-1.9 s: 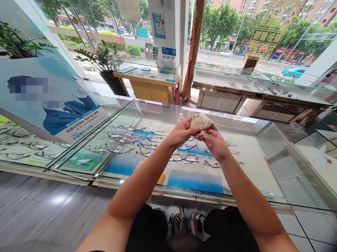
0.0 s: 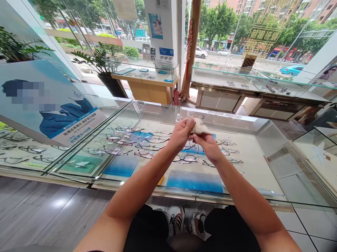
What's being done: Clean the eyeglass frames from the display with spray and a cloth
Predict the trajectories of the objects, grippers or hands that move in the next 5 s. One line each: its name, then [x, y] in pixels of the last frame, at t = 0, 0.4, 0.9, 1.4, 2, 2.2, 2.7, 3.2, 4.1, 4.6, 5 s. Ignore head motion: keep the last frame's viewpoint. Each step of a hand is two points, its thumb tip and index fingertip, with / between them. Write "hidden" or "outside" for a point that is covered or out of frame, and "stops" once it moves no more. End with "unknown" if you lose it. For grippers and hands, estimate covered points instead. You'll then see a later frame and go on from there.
beige cleaning cloth: [200, 127] [199, 128] [197, 128] [196, 124] [204, 139] [202, 140] [203, 139] [201, 139] [199, 126] [195, 127] [196, 127]
thin gold-rimmed eyeglasses: [194, 132] [193, 132] [195, 133] [208, 118] [207, 120] [207, 121] [207, 122] [208, 120] [195, 127] [195, 129] [197, 127]
left hand: [197, 120]/[197, 123] [197, 122]/[197, 123] [193, 118]/[195, 126] [190, 112]/[198, 117] [206, 128]/[206, 137] [207, 129]/[207, 137] [211, 141]/[211, 135] [202, 124]/[204, 134] [199, 124]/[199, 127] [192, 117]/[195, 125] [191, 116]/[197, 124]
right hand: [194, 134]/[191, 135] [194, 134]/[192, 134] [192, 135]/[191, 136] [213, 124]/[210, 127] [207, 125]/[206, 128] [206, 126]/[205, 129] [209, 124]/[207, 128] [210, 124]/[208, 128] [196, 133]/[194, 130] [196, 133]/[195, 137] [201, 131]/[201, 135]

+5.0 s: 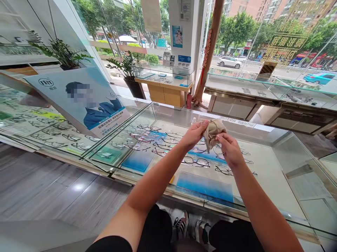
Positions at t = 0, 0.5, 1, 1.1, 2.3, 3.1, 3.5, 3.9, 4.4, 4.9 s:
beige cleaning cloth: [213, 131] [210, 148] hidden hidden [213, 139] [212, 127] stops
thin gold-rimmed eyeglasses: [213, 131] [234, 122] [236, 119] [237, 118] [254, 117] [226, 137] [222, 135] [214, 127] [217, 123] [246, 77]
left hand: [210, 120]/[213, 129] [224, 140]/[219, 139] [245, 192]/[241, 191] [238, 207]/[237, 204] [219, 135]/[215, 140] [223, 141]/[215, 112] [225, 144]/[219, 126] [212, 126]/[202, 114] [217, 124]/[201, 115] [237, 85]/[221, 67]
right hand: [218, 135]/[216, 140] [240, 128]/[237, 133] [241, 126]/[237, 131] [243, 125]/[238, 131] [259, 123]/[253, 128] [232, 135]/[230, 140] [231, 138]/[228, 144] [230, 136]/[231, 125] [229, 129]/[235, 121] [264, 90]/[271, 79]

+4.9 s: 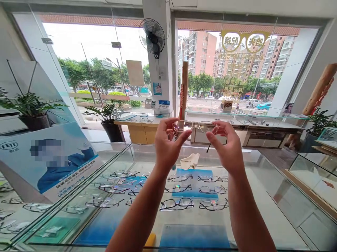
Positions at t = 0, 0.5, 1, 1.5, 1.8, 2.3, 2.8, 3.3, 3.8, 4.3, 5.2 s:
left hand: [191, 133]/[180, 123] [190, 135]/[179, 124] [189, 133]/[180, 124] [189, 133]/[180, 125] [189, 133]/[180, 125] [189, 133]/[181, 126] [190, 134]/[180, 125] [188, 134]/[176, 123] [187, 134]/[176, 121] [188, 133]/[175, 121] [188, 134]/[172, 122]

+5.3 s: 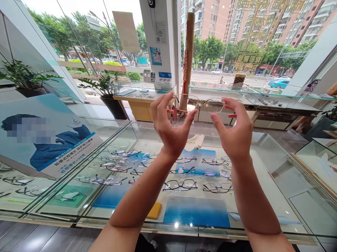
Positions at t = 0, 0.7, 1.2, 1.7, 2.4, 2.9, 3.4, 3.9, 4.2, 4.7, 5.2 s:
thin gold-rimmed eyeglasses: [199, 104] [200, 104] [198, 105] [200, 106] [203, 108] [204, 118] [206, 119] [204, 120] [203, 116] [188, 159] [186, 195]
left hand: [196, 112]/[173, 94] [195, 111]/[175, 93] [193, 110]/[170, 92] [195, 112]/[175, 95] [197, 113]/[180, 96] [204, 121]/[200, 98] [207, 123]/[202, 99] [207, 123]/[203, 98] [197, 118]/[192, 110] [197, 169]/[196, 165] [185, 198]/[182, 198]
right hand: [213, 115]/[222, 99] [216, 115]/[222, 97] [224, 109]/[224, 100] [232, 105]/[221, 103] [231, 108]/[220, 104] [215, 119]/[212, 118] [212, 121]/[210, 123] [208, 121]/[206, 124] [210, 118]/[208, 119] [195, 169]/[189, 165] [239, 197]/[256, 218]

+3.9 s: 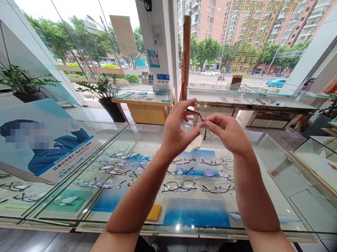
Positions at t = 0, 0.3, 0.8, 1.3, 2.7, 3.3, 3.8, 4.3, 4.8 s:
thin gold-rimmed eyeglasses: [200, 122] [199, 118] [185, 160] [185, 196] [202, 209] stops
black-rimmed eyeglasses: [218, 188] [218, 188] [218, 188] [218, 188] [218, 188] [227, 184] [206, 159] [193, 156] [196, 158]
left hand: [203, 124]/[199, 100] [193, 119]/[188, 112] [194, 170]/[193, 166] [183, 199]/[181, 199] [217, 194]/[214, 187] [221, 186]/[220, 184] [208, 160]/[203, 160] [194, 155]/[191, 156] [195, 158]/[192, 160]
right hand: [204, 122]/[203, 125] [206, 119]/[205, 121] [192, 170]/[187, 166] [237, 196]/[254, 217] [259, 199]/[257, 223] [251, 203]/[253, 195] [233, 186]/[237, 180] [200, 154]/[202, 152] [196, 161]/[197, 154]

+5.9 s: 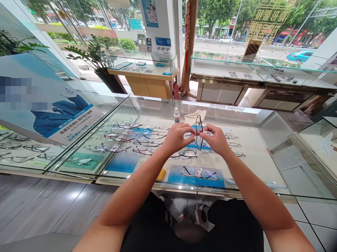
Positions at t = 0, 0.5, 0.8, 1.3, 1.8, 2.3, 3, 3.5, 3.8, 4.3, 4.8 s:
black-rimmed eyeglasses: [199, 132] [198, 133] [198, 134] [198, 134] [198, 133] [200, 130] [199, 130] [196, 128] [196, 128] [192, 126] [191, 125]
left hand: [193, 135]/[195, 136] [194, 135]/[194, 136] [195, 135]/[194, 137] [194, 136]/[193, 138] [194, 133]/[194, 136] [190, 130]/[190, 136] [199, 133]/[196, 134] [197, 129]/[194, 132] [197, 129]/[193, 132] [190, 124]/[188, 127] [189, 125]/[188, 128]
right hand: [201, 134]/[206, 137] [200, 134]/[205, 138] [200, 136]/[204, 139] [200, 136]/[204, 138] [201, 134]/[203, 137] [202, 133]/[204, 135] [200, 133]/[205, 136] [201, 131]/[201, 133] [199, 132]/[200, 133] [209, 126]/[210, 127] [222, 118]/[224, 117]

